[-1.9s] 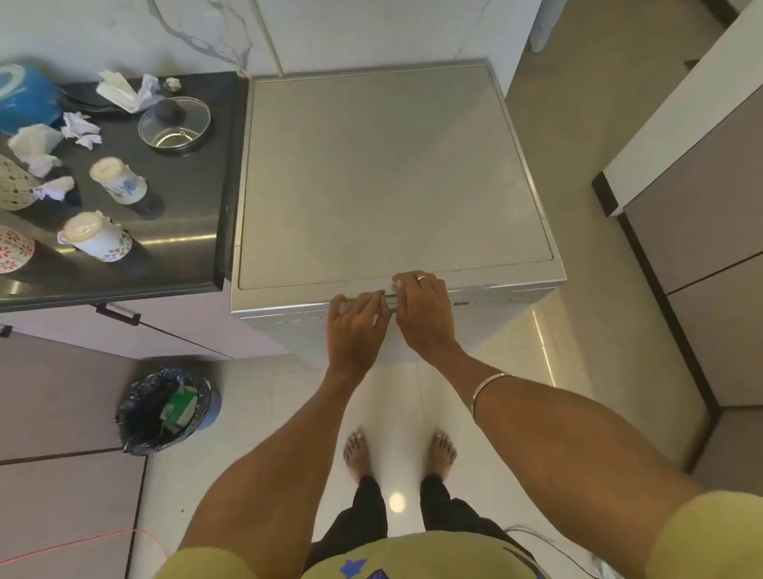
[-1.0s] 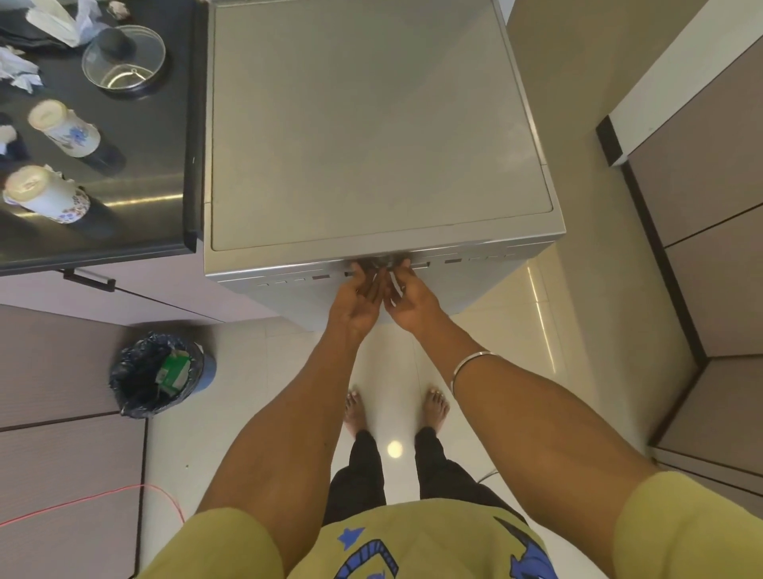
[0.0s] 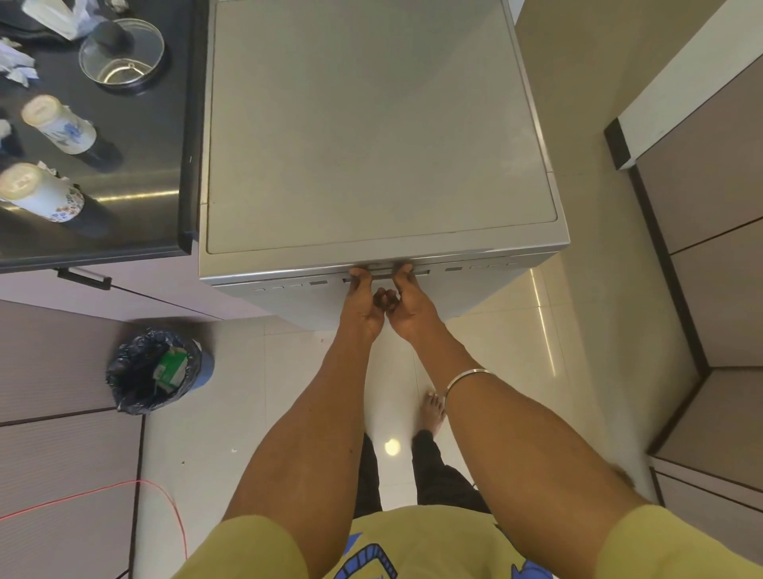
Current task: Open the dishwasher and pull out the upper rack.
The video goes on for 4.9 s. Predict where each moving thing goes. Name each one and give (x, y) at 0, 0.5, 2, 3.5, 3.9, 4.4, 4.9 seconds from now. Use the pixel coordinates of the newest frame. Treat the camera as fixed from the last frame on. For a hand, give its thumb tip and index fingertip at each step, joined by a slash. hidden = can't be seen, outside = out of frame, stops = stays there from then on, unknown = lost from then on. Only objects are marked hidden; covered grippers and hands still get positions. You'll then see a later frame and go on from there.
dishwasher door: (384, 286) (383, 287) (391, 303) (401, 421) (399, 427) (399, 420) (398, 416)
left hand: (361, 264)/(372, 269) (363, 271)/(370, 269) (373, 293)/(347, 272) (369, 475)/(373, 437) (375, 517)/(378, 476) (389, 529)/(384, 495) (385, 521)/(384, 494)
right hand: (398, 266)/(394, 265) (398, 265)/(394, 264) (395, 300)/(415, 268) (433, 471)/(424, 431) (432, 514)/(424, 472) (430, 529)/(421, 492) (423, 528)/(418, 495)

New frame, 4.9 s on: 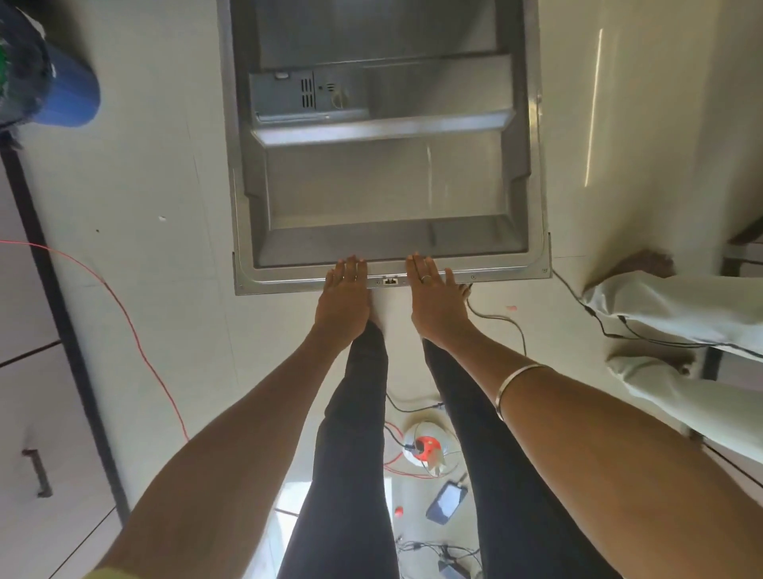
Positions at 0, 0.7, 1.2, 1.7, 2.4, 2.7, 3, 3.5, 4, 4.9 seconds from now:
dishwasher door: (387, 125) (385, 135) (384, 135) (387, 176) stops
left hand: (358, 288)/(358, 254) (364, 290)/(363, 255) (368, 289)/(363, 256) (371, 183)/(357, 157) outside outside outside outside outside outside
right hand: (415, 299)/(412, 256) (414, 284)/(410, 247) (410, 277)/(408, 251) (423, 207)/(432, 169) outside outside outside outside outside outside

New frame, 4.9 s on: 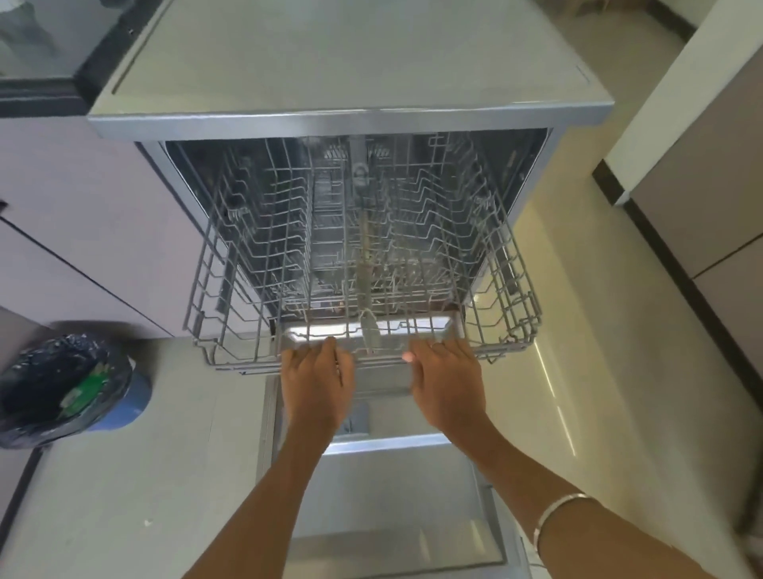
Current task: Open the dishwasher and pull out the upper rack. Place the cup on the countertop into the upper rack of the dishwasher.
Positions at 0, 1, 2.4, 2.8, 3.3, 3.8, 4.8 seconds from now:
upper wire dishwasher rack: (364, 257) (369, 322) (376, 333) (386, 305) stops
left hand: (334, 351)/(334, 364) (333, 475)/(335, 487) (338, 542)/(323, 498) outside/(304, 528) outside/(328, 547) outside/(276, 570) outside
right hand: (418, 353)/(414, 359) (441, 478)/(433, 483) (457, 553)/(463, 501) outside/(469, 553) outside/(514, 550) outside/(465, 555) outside

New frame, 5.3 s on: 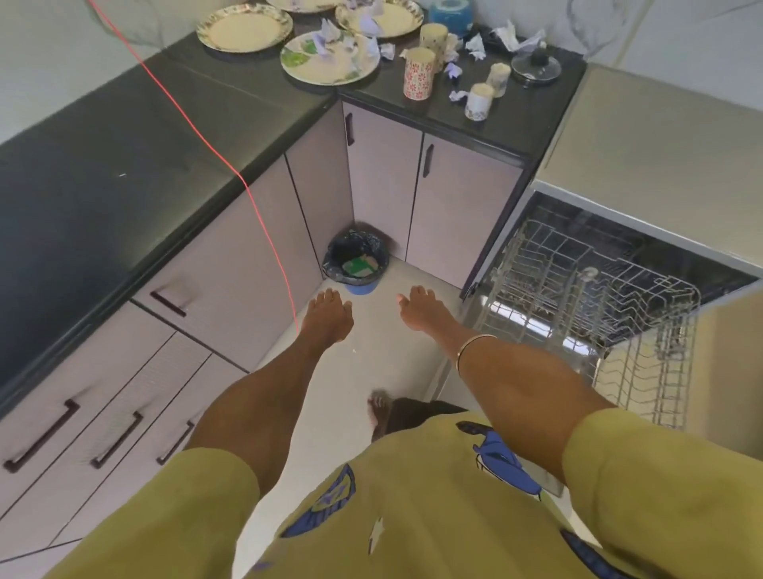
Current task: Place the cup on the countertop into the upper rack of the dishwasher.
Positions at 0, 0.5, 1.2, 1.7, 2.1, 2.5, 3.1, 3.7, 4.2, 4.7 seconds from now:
red patterned cup: (418, 74) (418, 74) (418, 74) (418, 74) (418, 74) (419, 79) (424, 80) (468, 81) (530, 121) (586, 189)
small white cup with brown pattern: (479, 101) (479, 101) (479, 101) (479, 101) (479, 98) (478, 97) (479, 94) (513, 101) (562, 155) (597, 235)
left hand: (343, 304)/(331, 297) (365, 216)/(356, 207) (433, 125)/(432, 115) (454, 93)/(462, 79) (455, 75)/(468, 49) (436, 66)/(434, 56) (435, 74)/(422, 49) (477, 81)/(469, 56) (532, 123)/(535, 100) (589, 195)/(599, 165)
right hand: (406, 300)/(411, 294) (409, 222)/(418, 220) (473, 119)/(491, 108) (477, 86)/(502, 81) (467, 89)/(489, 84) (466, 96)/(486, 85) (466, 92)/(489, 82) (496, 96)/(524, 91) (541, 148)/(573, 150) (579, 223)/(617, 233)

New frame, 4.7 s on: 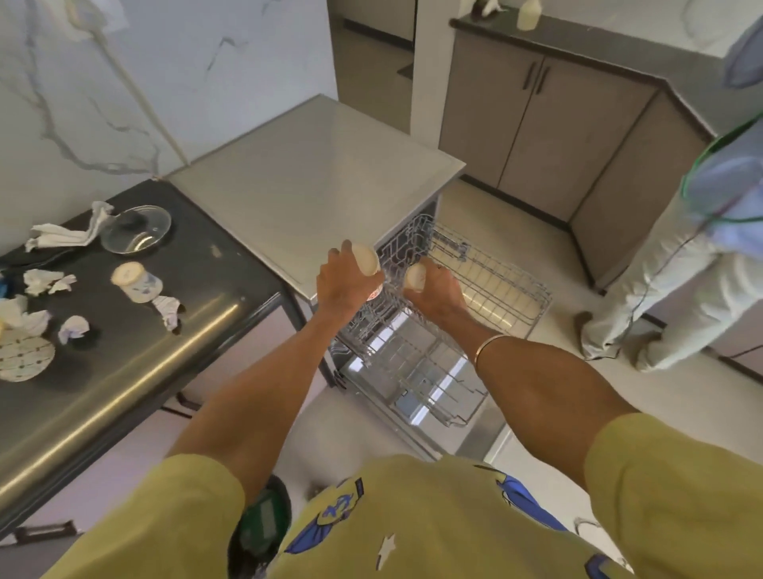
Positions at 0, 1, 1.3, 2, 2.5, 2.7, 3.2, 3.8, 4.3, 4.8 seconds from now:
red patterned cup: (366, 269) (381, 300) (372, 305) (360, 317) stops
small white cup with brown pattern: (415, 279) (427, 301) (409, 307) (378, 336) (375, 351) (377, 349) stops
left hand: (387, 274)/(351, 248) (399, 304)/(369, 282) (386, 317)/(363, 295) (374, 324)/(345, 302) (365, 332)/(347, 302) (363, 331)/(345, 296) (372, 333)/(349, 305) (360, 344)/(338, 320) (282, 358)/(260, 341) (137, 373)/(107, 354)
right hand: (400, 290)/(421, 264) (420, 310)/(431, 282) (404, 316)/(414, 289) (379, 337)/(372, 322) (385, 355)/(372, 333) (393, 355)/(378, 325) (412, 331)/(398, 303) (385, 315)/(387, 289) (333, 315)/(325, 289) (219, 312)/(207, 284)

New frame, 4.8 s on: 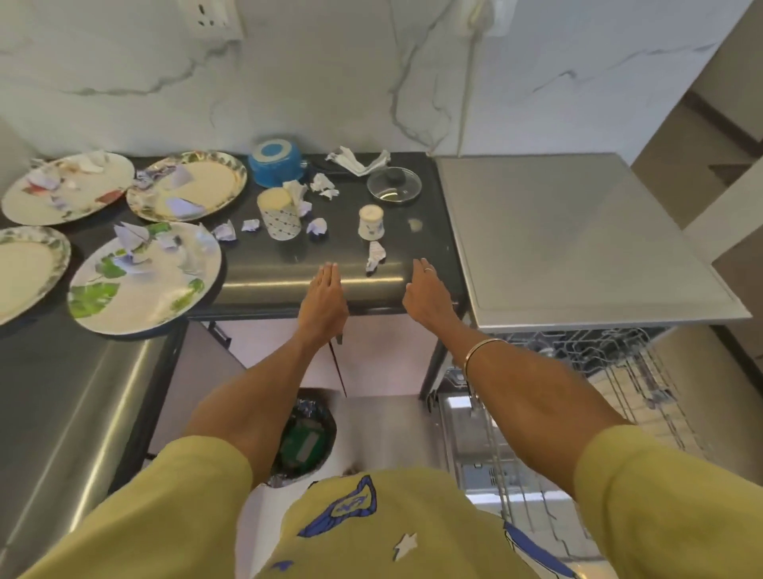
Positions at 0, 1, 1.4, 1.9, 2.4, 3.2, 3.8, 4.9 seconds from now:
small white cup with blue flowers: (371, 222) (368, 223) (368, 222) (378, 219) (425, 247) (561, 351) (655, 474) (571, 489)
cream dotted cup: (280, 214) (284, 209) (280, 209) (286, 220) (350, 235) (490, 322) (589, 434) (539, 442)
left hand: (336, 289)/(330, 263) (296, 212)/(264, 187) (298, 217)/(263, 194) (304, 232)/(269, 200) (362, 253)/(337, 212) (505, 348)/(484, 295) (610, 475)/(585, 404) (546, 470)/(536, 412)
right hand: (412, 288)/(420, 262) (363, 224)/(371, 209) (359, 225)/(372, 210) (367, 223)/(384, 207) (410, 253)/(434, 235) (548, 362)/(584, 348) (650, 497)/(689, 481) (570, 503)/(586, 481)

